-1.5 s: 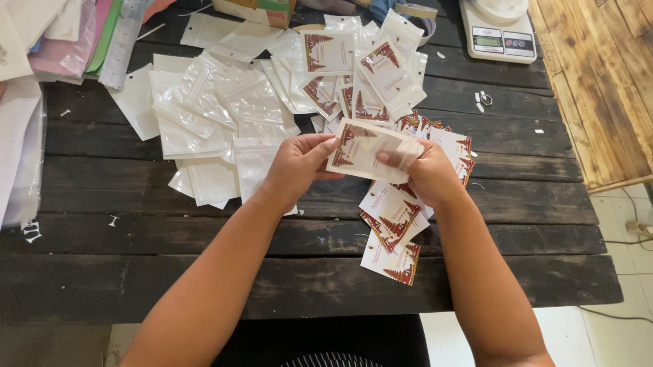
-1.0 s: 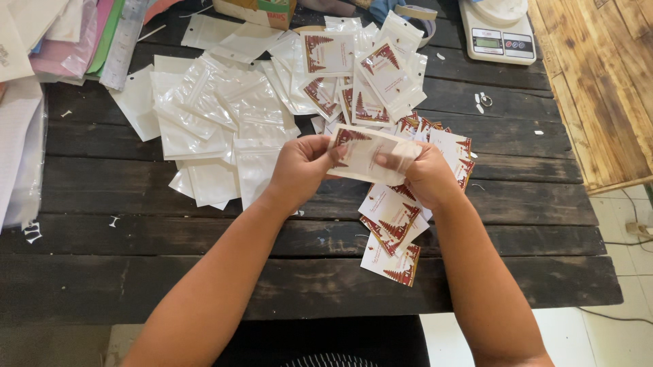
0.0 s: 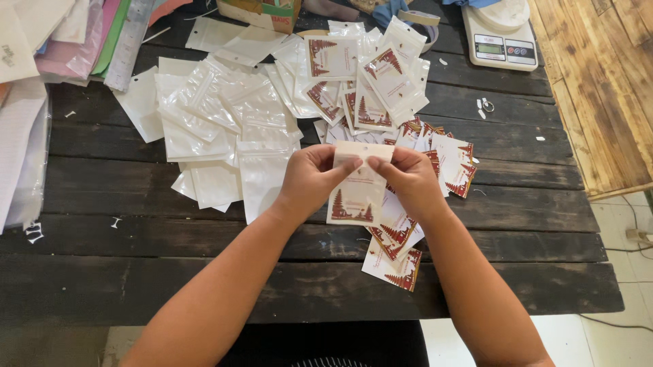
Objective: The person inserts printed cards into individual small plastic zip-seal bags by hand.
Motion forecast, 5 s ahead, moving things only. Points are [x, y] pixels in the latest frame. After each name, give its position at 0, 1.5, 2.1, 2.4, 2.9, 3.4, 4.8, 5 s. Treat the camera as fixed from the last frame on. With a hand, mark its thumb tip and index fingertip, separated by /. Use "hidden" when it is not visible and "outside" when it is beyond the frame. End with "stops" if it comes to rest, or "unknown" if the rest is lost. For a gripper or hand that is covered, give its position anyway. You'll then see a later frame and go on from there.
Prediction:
zip-seal bag with printed card inside: [359, 183] [356, 173] [394, 103] stops
small white zip-seal bag: [264, 180] [264, 180] [273, 189] [269, 174] [331, 189] [339, 161] [366, 138] [362, 140]
left hand: [360, 165]/[355, 159] [338, 148]/[337, 144] [284, 164]/[251, 129] [271, 149]/[258, 114] [345, 168]/[331, 145] [356, 169]/[357, 170] [354, 164]/[354, 160] [356, 167]/[358, 162]
right hand: [365, 164]/[364, 164] [385, 151]/[383, 155] [424, 133]/[415, 130] [411, 137]/[436, 115] [396, 141]/[390, 129] [382, 164]/[368, 164] [370, 159]/[375, 151] [365, 161]/[370, 152]

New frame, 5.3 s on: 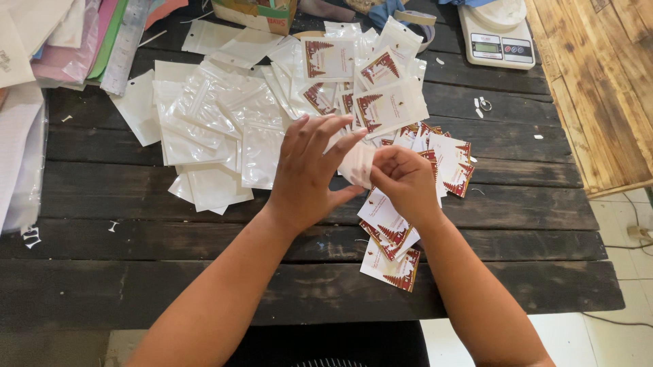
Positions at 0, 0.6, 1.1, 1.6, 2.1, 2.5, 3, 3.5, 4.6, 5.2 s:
small white zip-seal bag: [354, 163] [349, 174] [330, 204] [334, 198] [341, 168] [345, 151] [340, 146] [336, 152] [325, 148] [316, 143]
left hand: [359, 188]/[363, 130] [371, 201]/[360, 135] [362, 173]/[372, 175] [354, 158]/[359, 191] [316, 127]/[359, 171] [300, 127]/[318, 141] [300, 116]/[313, 121] [355, 167]/[330, 105] [339, 173]/[331, 117] [342, 162]/[313, 99]
right hand: [362, 168]/[368, 163] [373, 167]/[366, 162] [355, 179]/[364, 175] [356, 191]/[354, 187] [368, 171]/[358, 167] [384, 157]/[369, 147] [384, 161]/[370, 134] [380, 168]/[364, 139] [441, 178]/[450, 153] [443, 159]/[456, 149]

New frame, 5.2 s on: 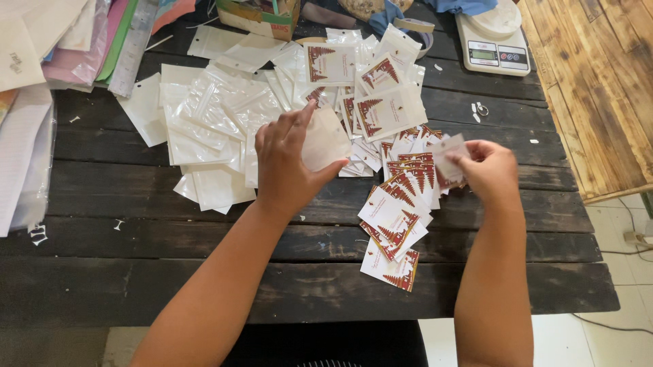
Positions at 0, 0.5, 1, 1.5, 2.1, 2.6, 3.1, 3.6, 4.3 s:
small white zip-seal bag: [318, 143] [345, 177] [343, 183] [347, 197] [346, 196] [346, 195] [347, 194] [346, 194] [343, 183]
printed card with red trees: [450, 160] [398, 144] [392, 153] [393, 174] [393, 174] [393, 174] [395, 174] [393, 175] [394, 169]
left hand: [343, 163]/[315, 101] [366, 215]/[364, 153] [364, 211]/[362, 159] [365, 226]/[369, 176] [365, 229]/[368, 177] [365, 230]/[368, 178] [366, 229]/[367, 175] [365, 230]/[366, 175] [364, 218]/[359, 164]
right hand: [441, 161]/[454, 152] [403, 139]/[400, 140] [412, 134]/[401, 138] [391, 147]/[389, 147] [391, 147]/[389, 150] [397, 146]/[390, 151] [400, 145]/[392, 148] [389, 149]/[388, 155] [396, 146]/[388, 151]

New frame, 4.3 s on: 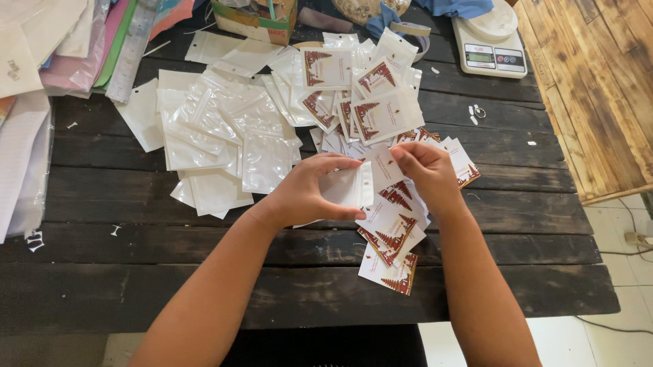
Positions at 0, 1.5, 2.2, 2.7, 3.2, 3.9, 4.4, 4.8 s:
small white zip-seal bag: [340, 188] [325, 162] [327, 165] [327, 167] [330, 177] [325, 168] [330, 168] [336, 174]
printed card with red trees: [390, 173] [384, 149] [371, 165] [371, 170] [371, 175] [363, 163] [358, 166] [352, 174]
left hand: [360, 223]/[356, 168] [344, 190]/[334, 137] [340, 192]/[338, 134] [340, 191]/[343, 139] [343, 201]/[351, 148] [343, 193]/[342, 137] [344, 194]/[345, 139] [354, 200]/[351, 144]
right hand: [392, 150]/[385, 155] [395, 152]/[395, 131] [381, 176]/[375, 148] [381, 176]/[372, 151] [378, 178]/[369, 160] [382, 164]/[379, 152] [379, 167]/[379, 160] [365, 171]/[364, 161]

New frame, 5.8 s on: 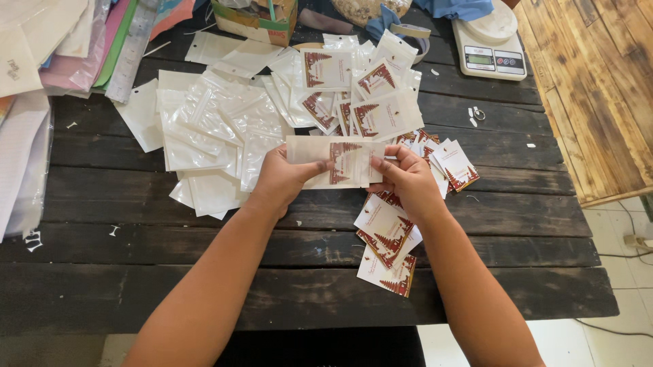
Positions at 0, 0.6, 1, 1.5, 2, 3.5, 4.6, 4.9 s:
small white zip-seal bag: [335, 162] [334, 160] [335, 159] [339, 162] [338, 163] [345, 162] [349, 167] [354, 171]
left hand: [335, 165]/[318, 154] [336, 162]/[319, 151] [334, 161]/[319, 150] [339, 166]/[327, 153] [341, 166]/[331, 150] [331, 161]/[326, 163] [343, 160]/[341, 161] [349, 163]/[347, 165]
right hand: [376, 160]/[376, 154] [383, 163]/[381, 155] [380, 163]/[378, 156] [375, 168]/[373, 149] [381, 169]/[375, 160] [378, 167]/[378, 161] [364, 172]/[361, 169] [364, 176]/[361, 167]

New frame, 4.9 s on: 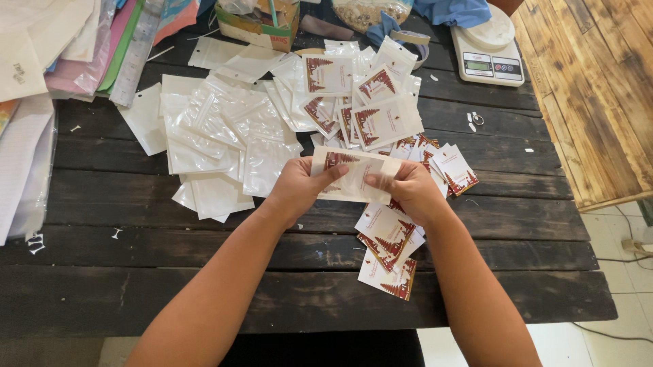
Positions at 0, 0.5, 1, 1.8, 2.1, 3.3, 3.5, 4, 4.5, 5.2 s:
small white zip-seal bag: [355, 175] [360, 179] [361, 180] [358, 173] [346, 158] [358, 196] [360, 195] [360, 191] [355, 187] [355, 184]
printed card with red trees: [349, 174] [348, 177] [348, 178] [345, 172] [333, 160] [357, 205] [358, 203] [359, 200] [352, 197] [352, 193]
left hand: [350, 168]/[349, 169] [351, 171]/[353, 172] [353, 173]/[355, 173] [348, 162]/[350, 162] [332, 152]/[334, 154] [350, 178]/[344, 176] [351, 175]/[343, 174] [351, 166]/[347, 167] [344, 157]/[342, 158] [345, 157]/[340, 159]
right hand: [365, 180]/[362, 171] [363, 181]/[361, 169] [359, 183]/[360, 170] [369, 167]/[364, 164] [393, 155]/[374, 161] [353, 176]/[362, 179] [358, 171]/[366, 177] [369, 164]/[369, 174] [374, 153]/[359, 163] [372, 159]/[371, 164]

